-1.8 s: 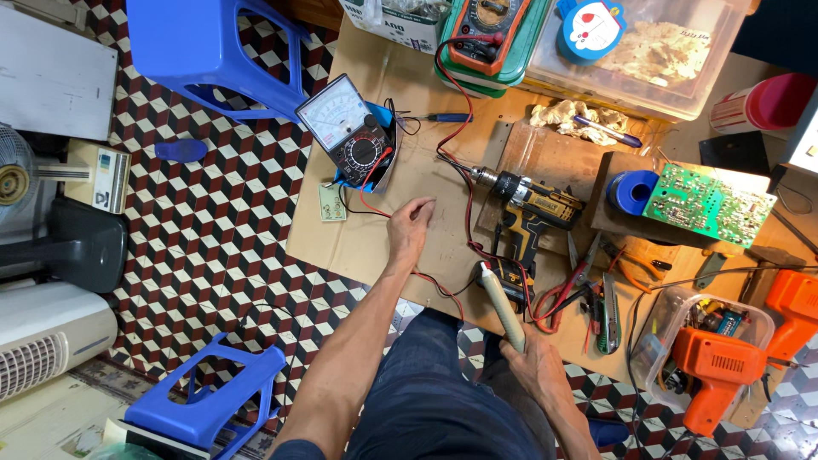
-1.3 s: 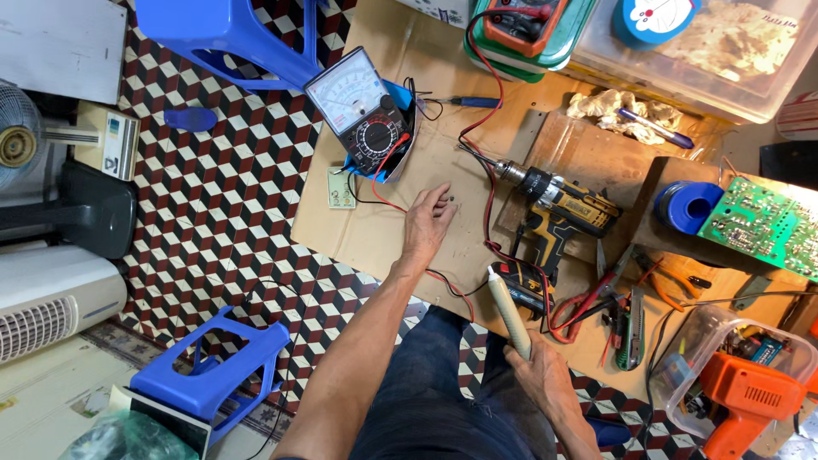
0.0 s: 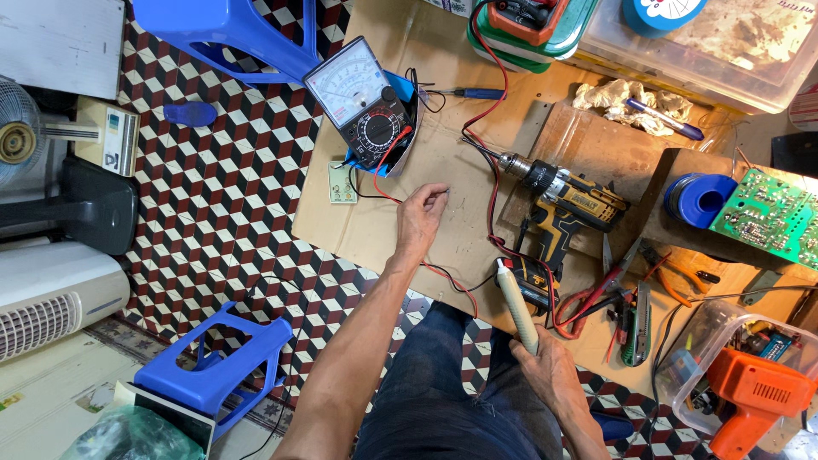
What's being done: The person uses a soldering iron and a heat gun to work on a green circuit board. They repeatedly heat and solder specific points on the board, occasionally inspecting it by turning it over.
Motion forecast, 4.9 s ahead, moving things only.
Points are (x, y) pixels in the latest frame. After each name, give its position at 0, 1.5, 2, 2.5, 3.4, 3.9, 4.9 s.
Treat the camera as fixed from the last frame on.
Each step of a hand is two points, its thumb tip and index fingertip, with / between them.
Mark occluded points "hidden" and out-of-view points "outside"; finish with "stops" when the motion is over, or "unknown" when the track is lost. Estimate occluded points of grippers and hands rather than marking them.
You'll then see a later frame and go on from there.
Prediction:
grey-green desoldering pump: (523, 322) (515, 327) (562, 349) (633, 372) (747, 431) (780, 438) outside
tiny dark nozzle cap: (446, 190) hidden (526, 222) (656, 252) outside outside hidden
left hand: (448, 191)/(447, 181) (444, 189)/(448, 188) (504, 226)/(524, 223) (632, 251)/(654, 248) outside outside outside
right hand: (513, 343)/(520, 342) (503, 348)/(508, 339) (532, 362)/(543, 349) (597, 371)/(606, 369) (727, 437)/(719, 417) (759, 439)/(743, 433) outside

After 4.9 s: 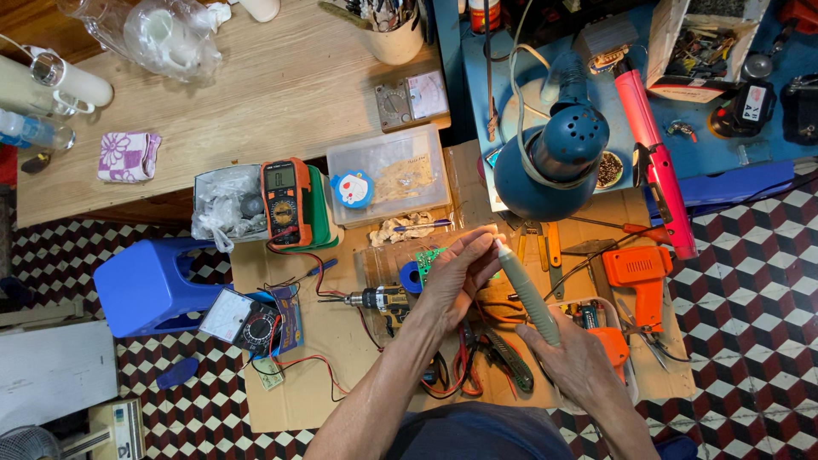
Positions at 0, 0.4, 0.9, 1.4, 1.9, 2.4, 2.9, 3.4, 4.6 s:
grey-green desoldering pump: (539, 316) (545, 321) (546, 333) (547, 337) (543, 348) (548, 355) (545, 322) (550, 315) (534, 319)
left hand: (483, 241)/(490, 232) (492, 244)/(499, 238) (492, 251)/(501, 245) (482, 255)/(496, 260) (478, 257)/(493, 257) (497, 271)/(502, 275) (490, 262)/(503, 266) (495, 257)/(505, 266) (494, 260)/(493, 274)
right hand: (521, 332)/(538, 338) (530, 336)/(548, 343) (533, 348)/(551, 347) (528, 351)/(544, 335) (519, 356)/(524, 363) (519, 360)/(506, 327) (532, 320)/(528, 312) (529, 311)/(534, 307) (519, 315)/(524, 317)

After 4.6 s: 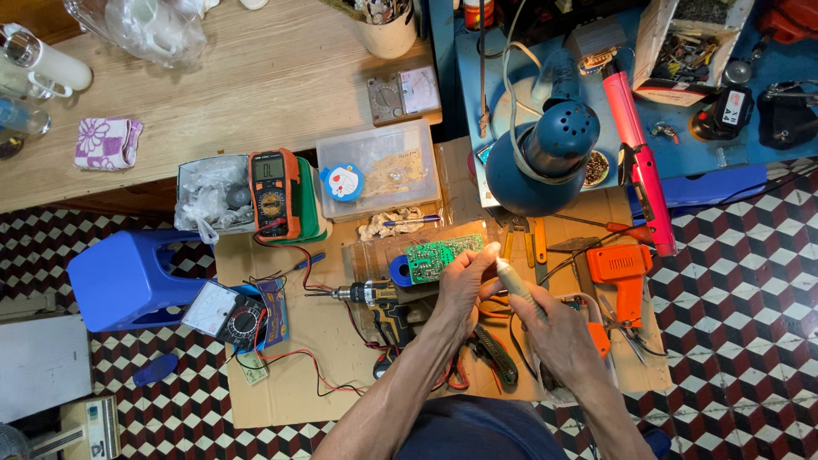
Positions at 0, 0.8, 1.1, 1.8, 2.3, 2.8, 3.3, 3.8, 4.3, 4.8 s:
grey-green desoldering pump: (528, 304) (520, 303) (522, 305) (518, 341) (507, 320) (500, 323) (401, 342) (363, 443) (367, 394) (346, 300)
left hand: (490, 246)/(488, 260) (477, 245)/(482, 257) (476, 246)/(480, 256) (467, 252)/(475, 254) (462, 246)/(471, 247) (455, 244)/(469, 240) (415, 252)/(433, 260) (408, 344)/(417, 366) (399, 377)/(403, 358) (413, 254)/(406, 234)
right hand: (515, 300)/(518, 302) (504, 299)/(513, 290) (504, 299)/(515, 286) (511, 292)/(492, 306) (487, 292)/(489, 316) (481, 291)/(483, 316) (436, 311)/(449, 283) (414, 376)/(414, 361) (435, 343)/(432, 334) (443, 235)/(440, 230)

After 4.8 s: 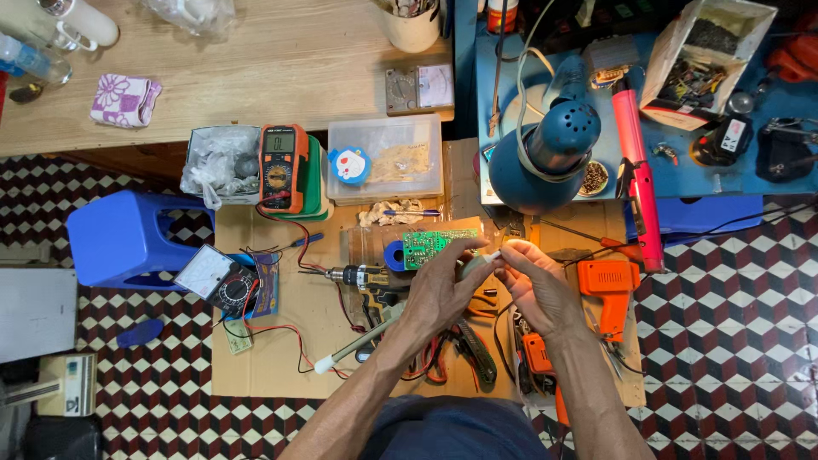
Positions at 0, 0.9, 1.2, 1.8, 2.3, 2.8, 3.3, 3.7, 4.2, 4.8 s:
grey-green desoldering pump: (415, 303) (418, 285) (410, 282) (403, 289) (411, 296) (413, 303) (416, 311) (417, 325) (416, 324) (413, 331)
left hand: (491, 267)/(480, 245) (498, 256)/(495, 244) (501, 256)/(496, 243) (490, 257)/(486, 246) (479, 253)/(485, 250) (481, 258)/(472, 253) (469, 258)/(466, 259) (466, 263)/(468, 271) (463, 259)/(465, 259) (458, 264)/(464, 261)
right hand: (511, 250)/(506, 244) (512, 245)/(506, 248) (514, 244)/(509, 248) (504, 249)/(502, 251) (508, 242)/(495, 243) (501, 250)/(493, 252) (502, 252)/(485, 255) (494, 260)/(485, 260) (490, 259)/(476, 258) (484, 260)/(471, 258)

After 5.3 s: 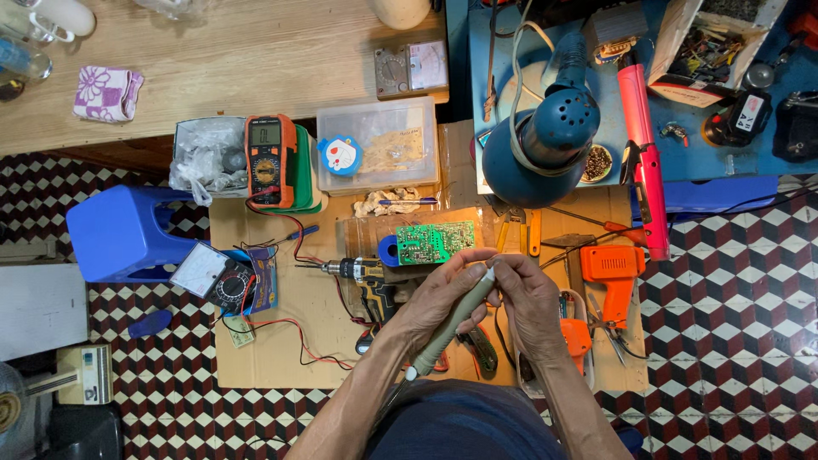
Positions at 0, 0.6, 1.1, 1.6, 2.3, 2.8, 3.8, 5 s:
grey-green desoldering pump: (441, 339) (420, 347) (388, 393) (356, 402) (216, 358) (261, 352) (299, 330) (225, 342)
left hand: (476, 262)/(494, 254) (449, 263)/(478, 260) (427, 315)/(466, 304) (397, 360)/(415, 328) (194, 316)/(221, 309) (184, 304)/(223, 289) (211, 274)/(239, 262) (119, 271)/(152, 263)
right hand: (503, 269)/(491, 266) (491, 271)/(471, 261) (468, 319)/(455, 308) (420, 366)/(422, 346) (360, 393)/(371, 355) (329, 423)/(335, 391) (353, 356)/(350, 330) (211, 367)/(231, 331)

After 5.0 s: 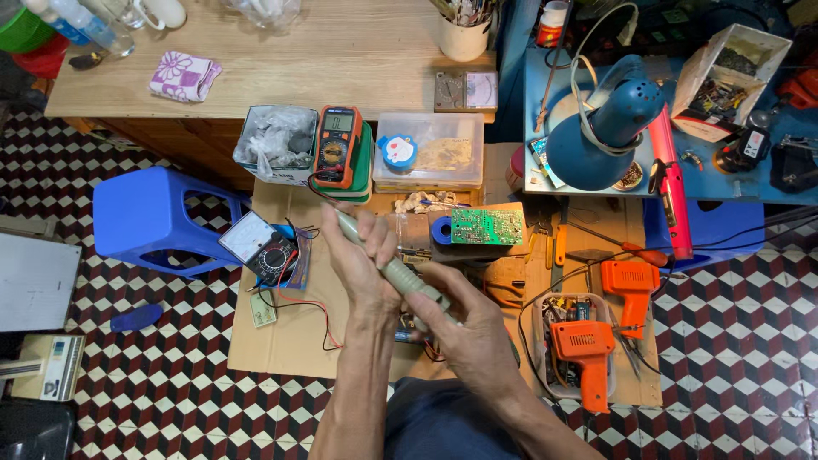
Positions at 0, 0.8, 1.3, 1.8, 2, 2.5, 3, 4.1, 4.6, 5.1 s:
grey-green desoldering pump: (409, 284) (436, 282) (364, 238) (333, 229) (370, 227) (379, 179) (396, 180) (583, 87) (550, 68) (550, 69)
orange soldering gun: (583, 346) (583, 346) (583, 346) (583, 346) (579, 343) (622, 329) (660, 205) (645, 195) (637, 202) (609, 133)
blue desk lamp: (602, 134) (602, 134) (602, 134) (602, 134) (602, 134) (602, 134) (602, 134) (592, 97) (560, 94) (558, 93)
left hand: (320, 205)/(346, 205) (367, 278)/(359, 228) (398, 249)/(388, 236) (338, 214)/(336, 218) (383, 210)/(368, 216) (388, 161)/(382, 156) (412, 155)/(406, 152) (626, 92)/(602, 46) (584, 93)/(560, 31) (581, 87)/(559, 47)
right hand: (412, 298)/(413, 275) (504, 329)/(506, 316) (570, 291)/(584, 273) (639, 327)/(635, 341) (581, 361)/(616, 356) (596, 337)/(620, 321) (618, 196)/(625, 197) (648, 180)/(658, 162) (606, 199)/(635, 178) (618, 156)/(650, 128)

